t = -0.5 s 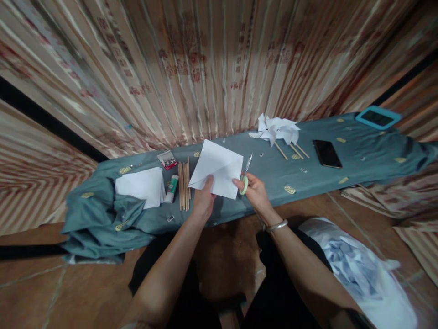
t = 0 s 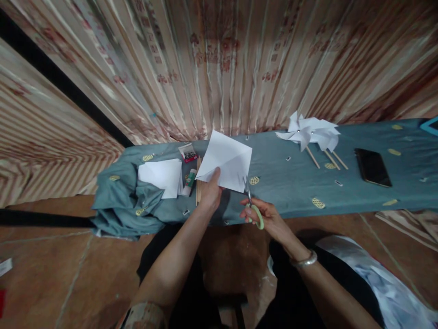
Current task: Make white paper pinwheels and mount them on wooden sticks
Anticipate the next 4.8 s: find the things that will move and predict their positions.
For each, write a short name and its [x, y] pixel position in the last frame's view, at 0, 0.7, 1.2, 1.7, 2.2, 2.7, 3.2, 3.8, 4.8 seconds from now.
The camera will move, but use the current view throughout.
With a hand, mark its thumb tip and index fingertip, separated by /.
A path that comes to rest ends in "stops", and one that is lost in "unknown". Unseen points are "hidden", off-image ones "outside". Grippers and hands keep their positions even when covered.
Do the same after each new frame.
green-handled scissors: [252, 204] [248, 212] [246, 211] stops
right hand: [244, 209]/[239, 205] [242, 220]/[240, 219] [240, 219]/[238, 217] stops

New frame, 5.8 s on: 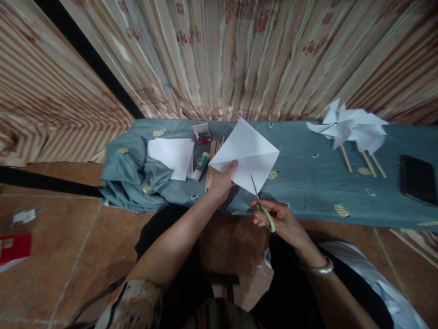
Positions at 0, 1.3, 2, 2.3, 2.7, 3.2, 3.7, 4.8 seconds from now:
square white paper sheet: [246, 156] [251, 159] [253, 162] [253, 162] [255, 164] [254, 163] [255, 164] [242, 157]
green-handled scissors: [260, 204] [262, 203] [263, 202] [263, 202] [262, 201] [262, 200] [262, 200] [268, 213]
left hand: [239, 161]/[233, 153] [243, 163]/[240, 158] [247, 166]/[243, 161] [247, 166]/[243, 162] [248, 168]/[244, 165] [248, 167]/[244, 165] [248, 168]/[244, 165] [235, 158]/[231, 150]
right hand: [253, 212]/[249, 208] [253, 210]/[250, 206] [254, 209]/[250, 205] [254, 209]/[250, 206] [253, 208]/[251, 208] [253, 209]/[252, 209] [252, 208]/[252, 209] [262, 223]/[258, 219]

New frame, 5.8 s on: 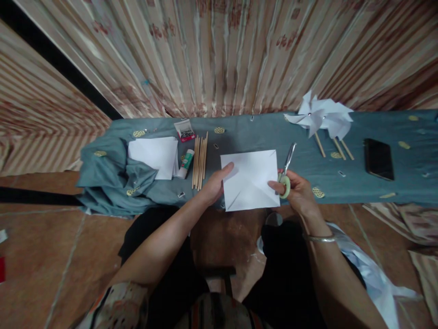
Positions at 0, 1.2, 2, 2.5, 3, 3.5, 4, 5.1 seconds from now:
square white paper sheet: [250, 180] [245, 164] [227, 145] [230, 147] [231, 146] [229, 146] [233, 150] [239, 155]
green-handled scissors: [286, 174] [275, 167] [242, 199] [243, 196] [242, 195] [242, 195] [244, 195] [246, 191]
left hand: [235, 164]/[241, 170] [253, 173]/[247, 168] [231, 158]/[222, 146] [235, 161]/[226, 150] [234, 160]/[226, 150] [233, 160]/[226, 150] [231, 163]/[227, 158] [236, 169]/[234, 168]
right hand: [268, 183]/[273, 175] [255, 175]/[262, 169] [235, 205]/[230, 204] [237, 199]/[233, 203] [234, 201]/[232, 202] [233, 202]/[233, 201] stops

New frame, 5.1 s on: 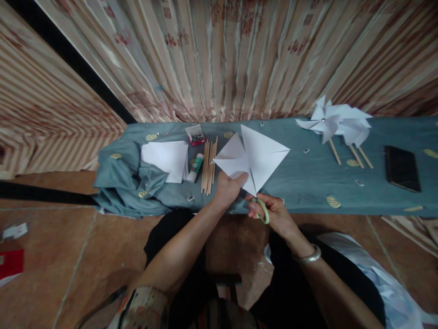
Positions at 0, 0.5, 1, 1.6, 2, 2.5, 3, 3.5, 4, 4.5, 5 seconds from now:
green-handled scissors: [257, 197] [258, 197] [258, 197] [257, 196] [257, 197] [256, 199] [289, 196] [298, 176] [297, 175] [301, 178] [301, 178]
green and white glue stick: [196, 167] [196, 167] [196, 167] [196, 167] [196, 167] [196, 167] [196, 167] [196, 167] [195, 164] [204, 171] [246, 203]
white glue stick cap: [192, 176] [192, 176] [192, 176] [192, 176] [192, 176] [192, 176] [192, 176] [192, 176] [193, 178] [194, 179] [230, 206]
left hand: [247, 174]/[245, 173] [248, 176]/[245, 175] [249, 176]/[247, 178] [249, 177]/[247, 178] [250, 177]/[247, 178] [247, 175]/[245, 173] [247, 175]/[245, 170] [253, 185]/[249, 172] [199, 177]/[200, 162] [201, 178]/[200, 168] [235, 210]/[233, 199]
right hand: [246, 206]/[246, 205] [247, 206]/[246, 203] [247, 204]/[250, 204] [247, 203]/[248, 205] [247, 203]/[249, 206] [245, 207]/[248, 207] [286, 206]/[290, 198] [299, 184]/[307, 176] [296, 180]/[304, 179] [279, 177]/[278, 173] [253, 197]/[249, 192]

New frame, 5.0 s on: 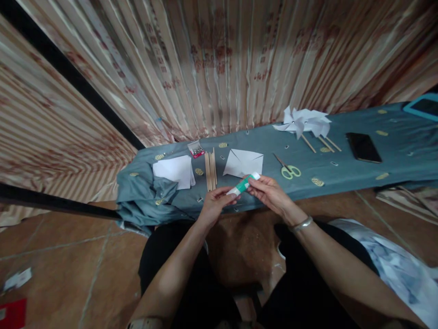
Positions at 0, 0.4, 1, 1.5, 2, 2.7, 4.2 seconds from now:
green and white glue stick: [244, 185] [264, 171] [269, 156] [255, 149] [251, 151] [247, 153] [246, 155]
white glue stick cap: [234, 192] [201, 179] [201, 175] stops
left hand: [238, 194]/[236, 189] [204, 179]/[206, 171] [219, 174]/[222, 162] [254, 190]/[253, 176] stops
right hand: [249, 180]/[247, 180] [268, 161]/[271, 169] [272, 149]/[274, 156] [251, 150]/[254, 152] unknown

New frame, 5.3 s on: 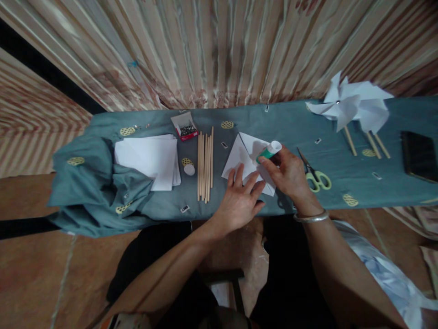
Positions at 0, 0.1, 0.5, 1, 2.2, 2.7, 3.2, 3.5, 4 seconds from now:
green and white glue stick: [268, 153] [268, 153] [269, 151] [268, 149] [262, 150] [264, 153] [274, 148] [291, 142] [281, 157]
left hand: [262, 203]/[265, 184] [262, 203]/[265, 184] [262, 203]/[265, 184] [262, 203]/[264, 184] [263, 203]/[266, 184] [262, 203]/[265, 184] [262, 203]/[265, 185] [261, 206]/[266, 184] [191, 175]/[197, 162]
right hand: [260, 159]/[264, 157] [260, 158]/[265, 156] [260, 156]/[265, 153] [258, 154]/[263, 152] [254, 157]/[258, 156] [255, 159]/[260, 158] [264, 153]/[270, 149] [287, 141]/[288, 145] [290, 149]/[284, 155]

